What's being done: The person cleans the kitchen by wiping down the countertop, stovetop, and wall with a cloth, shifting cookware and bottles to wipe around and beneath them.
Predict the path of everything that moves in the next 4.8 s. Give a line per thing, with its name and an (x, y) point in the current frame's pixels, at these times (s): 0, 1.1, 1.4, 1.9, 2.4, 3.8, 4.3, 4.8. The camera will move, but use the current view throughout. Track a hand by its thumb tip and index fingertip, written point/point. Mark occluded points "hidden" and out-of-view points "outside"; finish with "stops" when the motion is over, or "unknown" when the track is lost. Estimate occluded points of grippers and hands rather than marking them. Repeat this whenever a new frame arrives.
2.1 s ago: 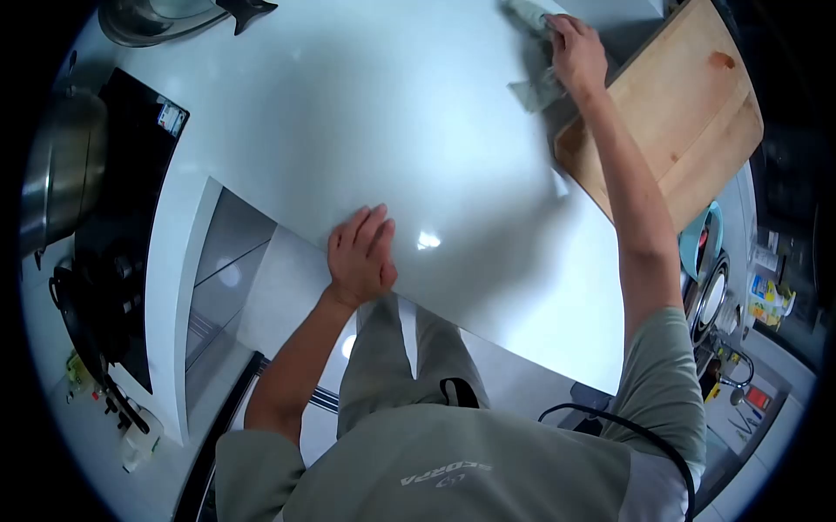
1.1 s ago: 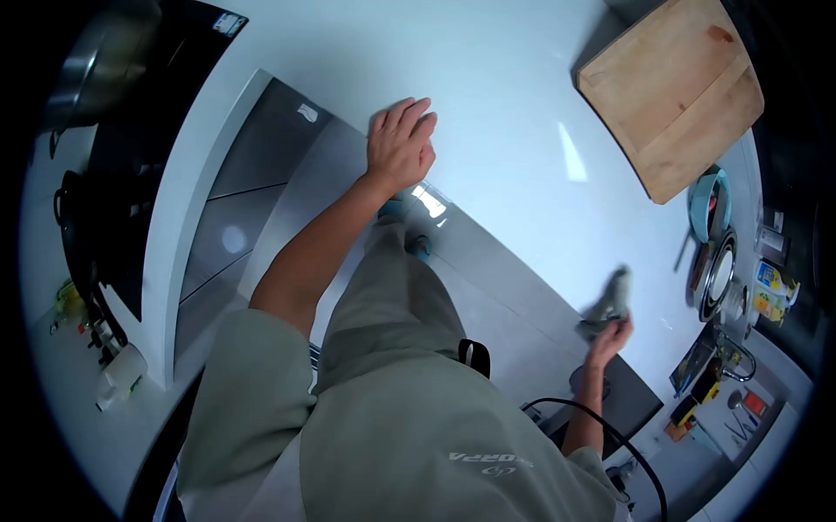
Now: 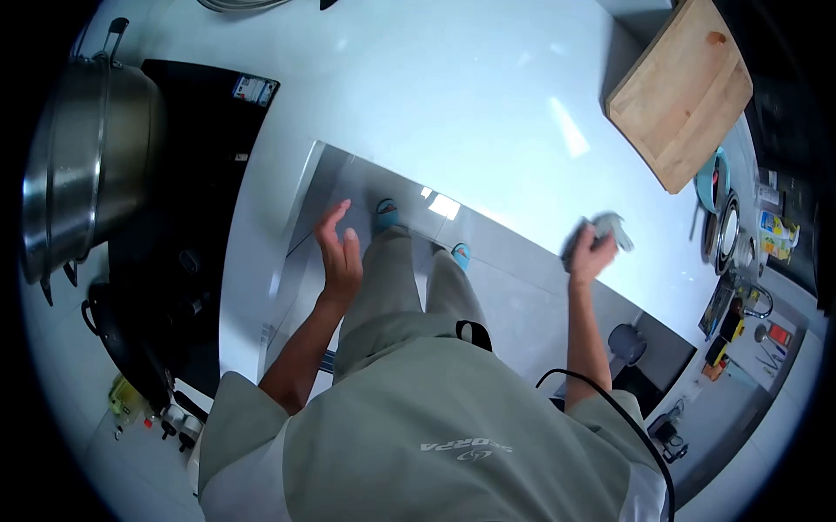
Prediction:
grey-green cleaning cloth: (601, 235) (450, 20) (516, 124) outside (425, 51) (522, 32) (473, 51) (590, 16)
left hand: (350, 232)/(344, 209) (341, 89)/(335, 75) stops
right hand: (586, 228)/(608, 228) (464, 41)/(467, 18) (529, 160)/(532, 130) (438, 9)/outside (449, 61)/(442, 38) (543, 43)/(545, 27) (505, 61)/(504, 40) (599, 22)/(605, 17)

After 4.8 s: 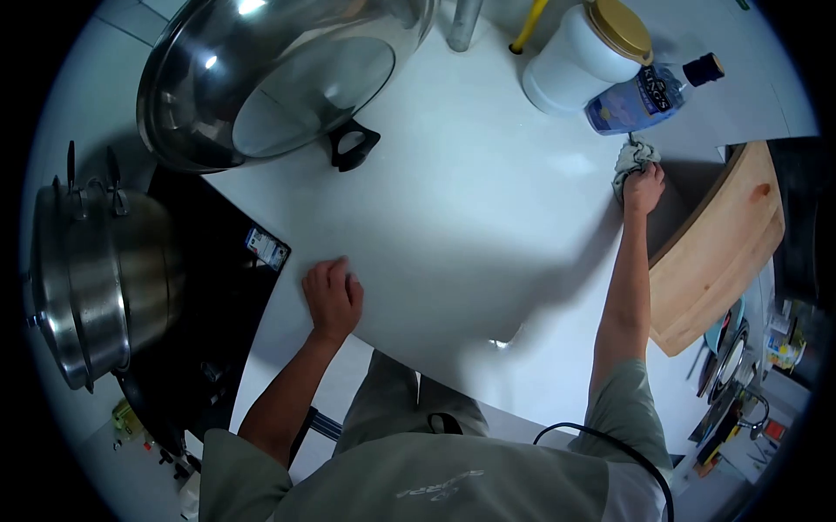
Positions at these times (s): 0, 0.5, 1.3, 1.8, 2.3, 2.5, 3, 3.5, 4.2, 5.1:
grey-green cleaning cloth: (632, 163) (589, 154) (576, 152) (528, 134) (426, 59) (379, 65) (416, 80) (510, 230) (575, 338) (372, 264)
steel and glass wok lid with black handle: (290, 81) (290, 81) (298, 72) (305, 247) (313, 332) (314, 335) (300, 286) (439, 154) (490, 85) (464, 76)
left hand: (351, 278)/(344, 259) (351, 278)/(344, 260) (372, 167)/(363, 163) (340, 293)/(335, 300) (340, 335)/(337, 332) (344, 332)/(338, 330) (334, 325)/(332, 317) (388, 240)/(375, 255) (453, 170)/(426, 168) (255, 320)/(253, 312)
right hand: (641, 172)/(648, 163) (593, 167)/(600, 145) (585, 165)/(590, 143) (536, 149)/(537, 122) (434, 69)/(426, 47) (396, 85)/(377, 69) (448, 100)/(425, 80) (532, 232)/(517, 202) (579, 361)/(591, 338) (402, 283)/(391, 260)

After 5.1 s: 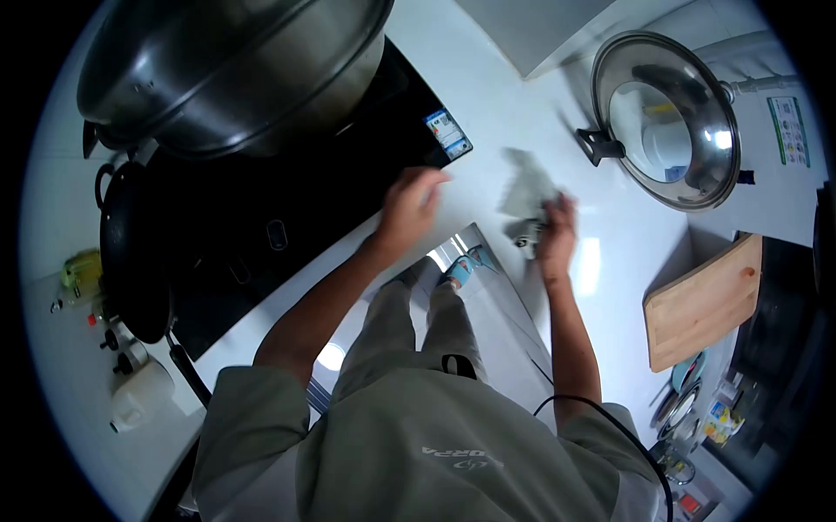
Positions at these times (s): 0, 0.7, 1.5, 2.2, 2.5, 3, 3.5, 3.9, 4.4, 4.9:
grey-green cleaning cloth: (529, 196) (515, 83) outside (480, 118) (489, 97) (544, 90) (471, 76) (456, 65) (437, 52) hidden
left hand: (438, 187)/(445, 179) (383, 180)/(383, 164) (385, 184)/(384, 166) (382, 180)/(381, 165) stops
right hand: (548, 220)/(549, 199) (495, 102)/(512, 87) outside (501, 139)/(488, 128) (506, 104)/(508, 95) (556, 104)/(561, 89) (488, 83)/(483, 61) (399, 37)/(391, 29) (462, 47)/(449, 34) outside

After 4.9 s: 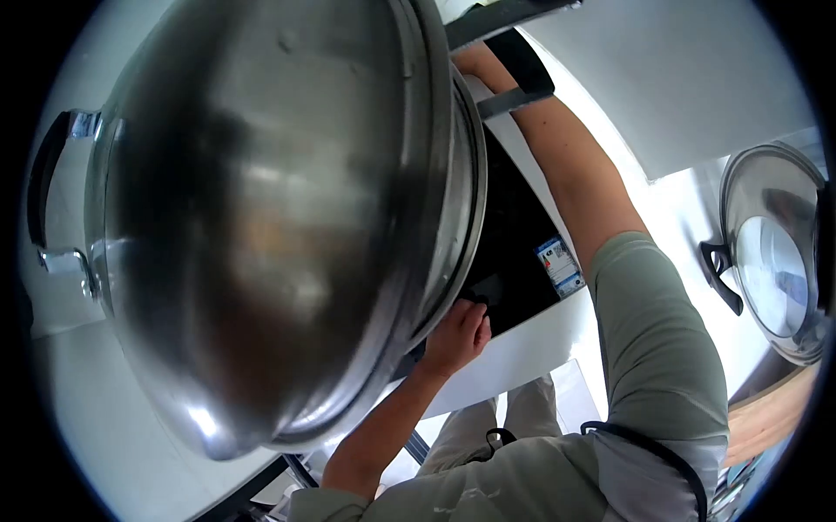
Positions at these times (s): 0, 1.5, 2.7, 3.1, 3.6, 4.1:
grey-green cleaning cloth: hidden (702, 391) (458, 377) (575, 348) (599, 344) (570, 359)
left hand: (485, 322)/(484, 308) (491, 319)/(489, 310) (484, 315)/(484, 308) (570, 376)/(581, 355) (591, 332)/(597, 305) (559, 340)/(569, 320)
right hand: (433, 51)/(427, 41) (695, 406)/(708, 400) (478, 388)/(474, 378) (562, 375)/(573, 355) (670, 361)/(668, 351) (696, 368)/(692, 359)

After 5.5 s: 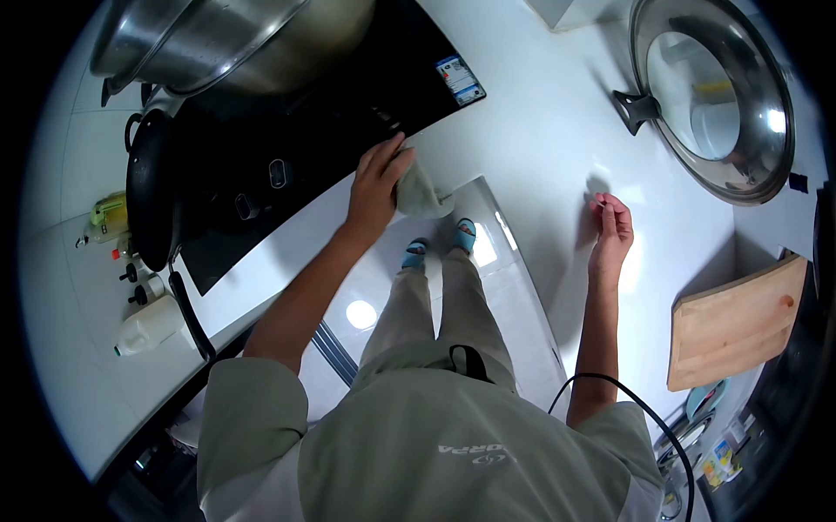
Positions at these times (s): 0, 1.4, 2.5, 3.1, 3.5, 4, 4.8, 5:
grey-green cleaning cloth: (415, 187) (385, 164) (268, 339) (218, 312) (225, 308) (259, 265) (378, 181) (404, 157)
steel and glass wok lid with black handle: (708, 98) (711, 105) (93, 363) (120, 254) (156, 203) (150, 191) stops
left hand: (406, 183)/(421, 160) (404, 197)/(403, 171) (272, 336)/(265, 333) (220, 304)/(208, 300) (239, 307)/(222, 297) (289, 270)/(271, 250) (415, 214)/(426, 186) (436, 190)/(451, 161)
right hand: (611, 203)/(604, 197) (645, 117)/(645, 114) unknown

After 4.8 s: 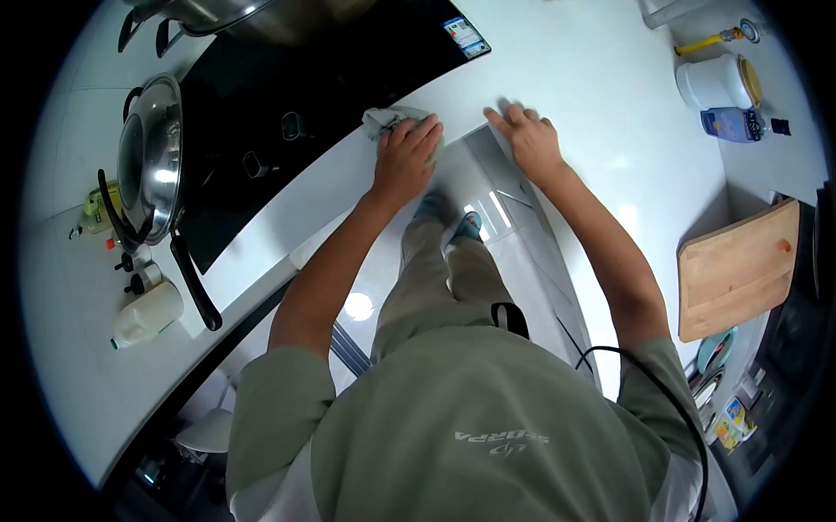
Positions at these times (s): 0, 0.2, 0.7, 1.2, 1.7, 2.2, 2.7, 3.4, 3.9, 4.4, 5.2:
grey-green cleaning cloth: (395, 125) (420, 102) (456, 83) (419, 109) (474, 85) (444, 86) (440, 90) (439, 94) (447, 92) (471, 127) (508, 188)
left hand: (431, 157)/(442, 128) (451, 133)/(466, 103) (480, 123)/(496, 98) (430, 154)/(456, 131) (481, 129)/(508, 112) (459, 131)/(488, 116) (455, 134)/(485, 119) (451, 136)/(484, 123) (452, 135)/(486, 115) (620, 126)/(626, 114) (520, 181)/(519, 160)
right hand: (513, 134)/(492, 113) (514, 141)/(492, 118) (516, 155)/(496, 129) (606, 257)/(618, 238) (597, 263)/(615, 247) (519, 131)/(530, 139) (521, 142)/(530, 145) (525, 142)/(532, 144) (529, 142)/(535, 145) (608, 226)/(610, 227) (560, 305)/(557, 289)

